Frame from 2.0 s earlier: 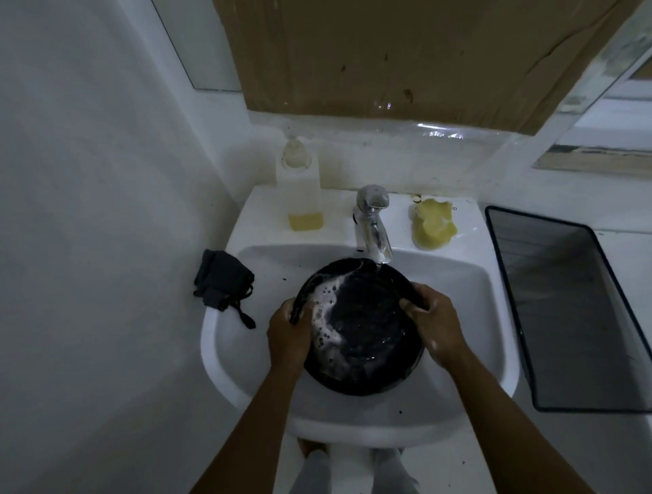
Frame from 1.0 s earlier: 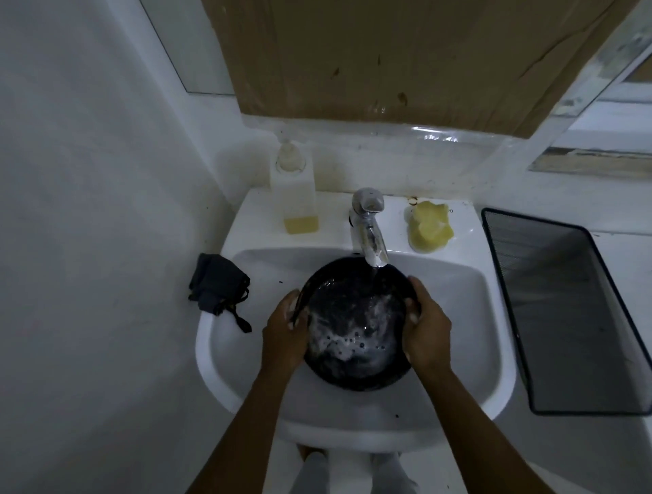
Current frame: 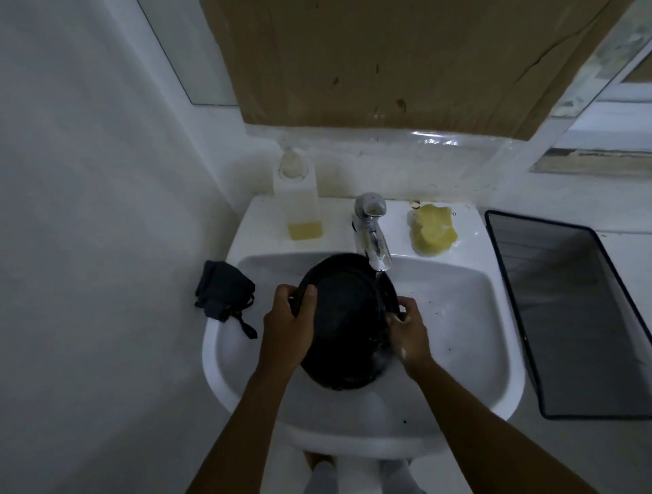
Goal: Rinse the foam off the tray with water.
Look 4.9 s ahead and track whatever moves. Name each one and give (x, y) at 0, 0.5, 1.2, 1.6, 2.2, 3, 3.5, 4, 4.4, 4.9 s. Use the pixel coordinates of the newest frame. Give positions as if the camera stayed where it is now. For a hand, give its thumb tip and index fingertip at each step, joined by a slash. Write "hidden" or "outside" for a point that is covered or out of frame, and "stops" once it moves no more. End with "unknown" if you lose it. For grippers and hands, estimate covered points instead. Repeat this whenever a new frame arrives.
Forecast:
round black tray: (345, 321) (344, 323) (362, 319) (339, 319) (355, 341) (354, 336) (347, 345) (339, 333) stops
left hand: (310, 285)/(307, 298) (298, 312)/(294, 323) (316, 295)/(317, 294) (298, 322)/(293, 306) (330, 335)/(314, 299) (332, 299)/(319, 287) (309, 293)/(314, 286) (311, 281)/(317, 275) (302, 289)/(310, 283) (302, 285)/(310, 281)
right hand: (386, 310)/(389, 299) (373, 287)/(384, 289) (413, 311)/(412, 310) (396, 307)/(397, 306) (404, 314)/(404, 314) (376, 308)/(383, 283) (355, 271)/(358, 280) (360, 267)/(358, 277) (343, 261)/(345, 282) (357, 263)/(357, 273)

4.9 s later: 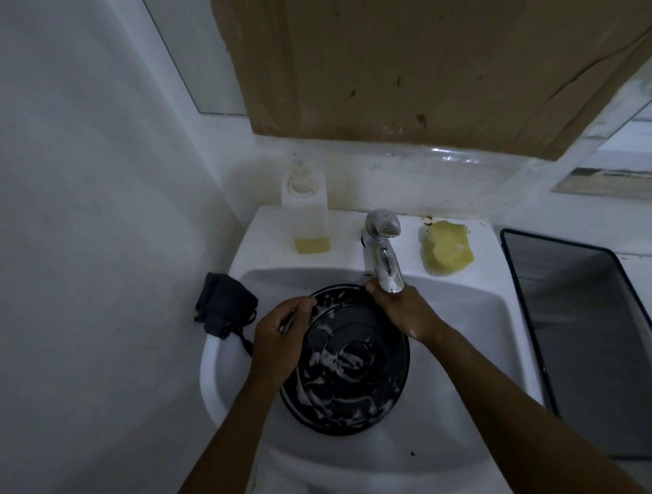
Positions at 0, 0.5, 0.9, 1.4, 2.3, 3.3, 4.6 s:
round black tray: (346, 360) (360, 362) (393, 344) (389, 347) (370, 350) (377, 331) (380, 336)
left hand: (307, 305)/(316, 300) (321, 301)/(322, 298) (386, 280)/(365, 283) (390, 286)/(369, 298) (352, 280)/(355, 287) (322, 292)/(334, 292) (321, 295)/(336, 310)
right hand: (366, 282)/(365, 292) (382, 291)/(378, 309) (420, 289)/(413, 308) (433, 305)/(422, 325) (411, 293)/(400, 318) (429, 312)/(417, 320) (443, 316)/(420, 320)

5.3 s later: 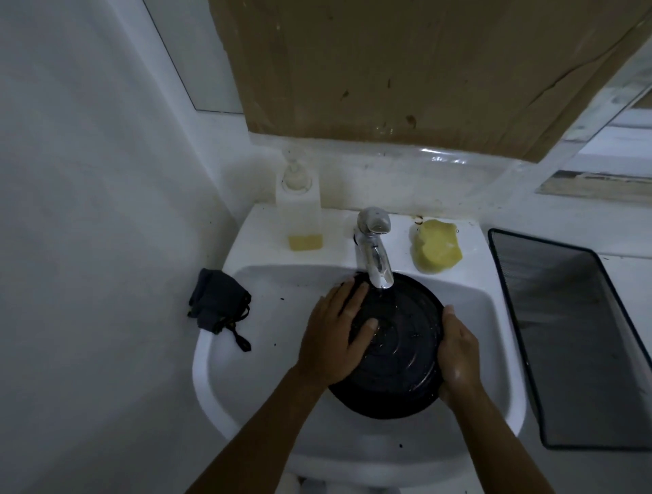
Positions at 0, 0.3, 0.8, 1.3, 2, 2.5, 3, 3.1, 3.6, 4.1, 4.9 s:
round black tray: (386, 345) (380, 346) (372, 347) (341, 356) (369, 349) (371, 341) (325, 341) (325, 338) (334, 331) (339, 327) (334, 360)
left hand: (373, 319)/(362, 283) (359, 330)/(328, 300) (363, 316)/(340, 281) (289, 303)/(300, 320) (314, 339)/(306, 305) (315, 317)/(318, 305) (280, 339)/(270, 309) (281, 341)/(273, 314) (288, 334)/(291, 316) (299, 312)/(296, 304) (288, 309)/(293, 305)
right hand: (448, 307)/(422, 328) (444, 322)/(416, 343) (441, 317)/(410, 325) (399, 320)/(387, 359) (405, 342)/(416, 297) (422, 316)/(411, 306) (359, 279)/(357, 298) (358, 267)/(356, 289) (365, 276)/(366, 287) (384, 271)/(365, 286) (401, 302)/(374, 325)

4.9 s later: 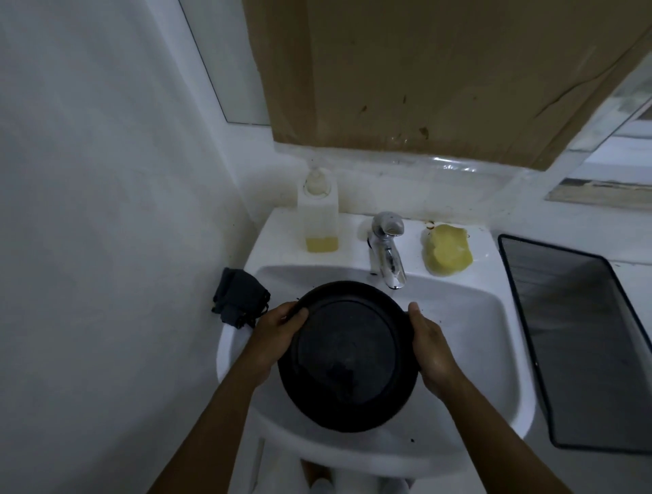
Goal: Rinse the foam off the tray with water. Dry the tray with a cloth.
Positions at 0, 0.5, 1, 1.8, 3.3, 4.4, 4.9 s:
round black tray: (348, 355) (373, 344) (368, 338) (347, 355) (364, 330) (333, 374) (306, 379)
chrome faucet handle: (389, 224) (389, 224) (387, 229) (386, 237) stops
left hand: (306, 307)/(310, 304) (321, 304)/(327, 300) (319, 300)/(324, 297) (298, 306)/(300, 296) (292, 316)/(299, 308) (270, 347)/(266, 323) (247, 360)/(239, 336)
right hand: (413, 302)/(387, 324) (436, 285)/(427, 283) (396, 255)/(390, 230) (415, 342)/(401, 332) (434, 337)/(426, 318) (393, 333)/(380, 322) (243, 284)/(257, 288)

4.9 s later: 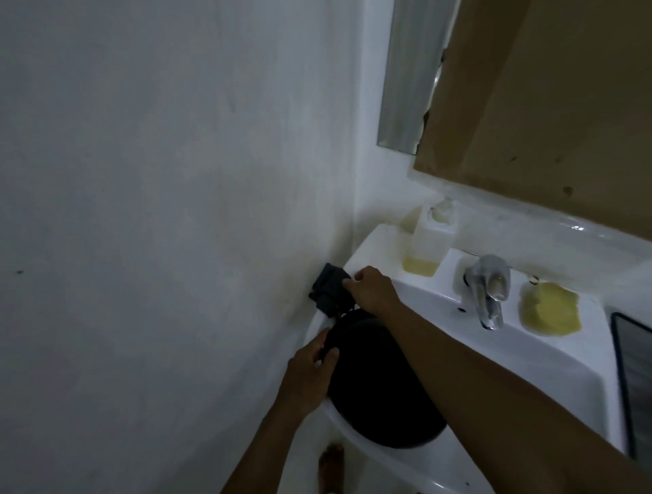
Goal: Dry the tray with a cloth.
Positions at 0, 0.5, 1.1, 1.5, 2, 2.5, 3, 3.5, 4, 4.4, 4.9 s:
round black tray: (382, 382) (390, 376) (423, 395) (466, 364) (461, 354) (483, 357) (509, 356) (492, 352) (527, 365) (519, 397) (518, 344)
dark gray cloth: (332, 289) (342, 274) (428, 342) (460, 309) (423, 370) (513, 409) (544, 309) (482, 376) (497, 312) (507, 326) (577, 323)
left hand: (336, 346)/(332, 323) (340, 337)/(338, 318) (377, 318)/(385, 303) (404, 284)/(413, 263) (389, 270)/(404, 257) (418, 263)/(447, 255) (445, 260)/(469, 248) (422, 262)/(444, 251) (446, 263)/(473, 250) (458, 278)/(478, 268) (442, 267)/(457, 249)
right hand: (344, 281)/(354, 288) (344, 264)/(354, 271) (406, 392)/(418, 353) (418, 312)/(453, 271) (427, 413)/(395, 360) (560, 478)/(495, 403) (535, 339)/(520, 275) (516, 415)/(470, 360) (476, 341)/(465, 279) (527, 351)/(490, 299) (584, 354)/(565, 295)

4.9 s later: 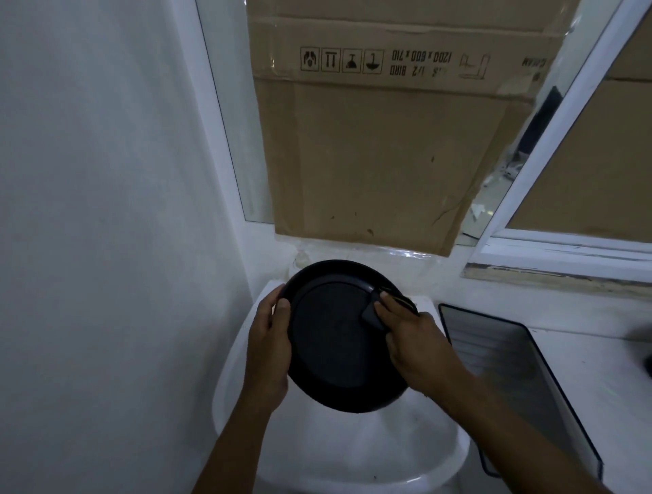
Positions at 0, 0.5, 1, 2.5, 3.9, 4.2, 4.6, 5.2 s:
round black tray: (346, 336) (355, 351) (354, 359) (345, 316) (331, 360) (321, 327) (342, 324) (332, 318)
dark gray cloth: (382, 313) (383, 303) (390, 333) (383, 329) (375, 368) (384, 333) (416, 302) (395, 271)
left hand: (284, 298)/(291, 283) (313, 275)/(327, 259) (306, 302)/(305, 294) (270, 297)/(282, 283) (300, 334)/(307, 300) (299, 307)/(295, 260) (319, 321)/(291, 270) (294, 284)/(280, 258)
right hand: (388, 330)/(372, 297) (393, 331)/(370, 295) (400, 353)/(381, 314) (375, 344)/(379, 317) (382, 412)/(366, 364) (390, 373)/(371, 318) (407, 300)/(402, 289) (390, 271)/(393, 246)

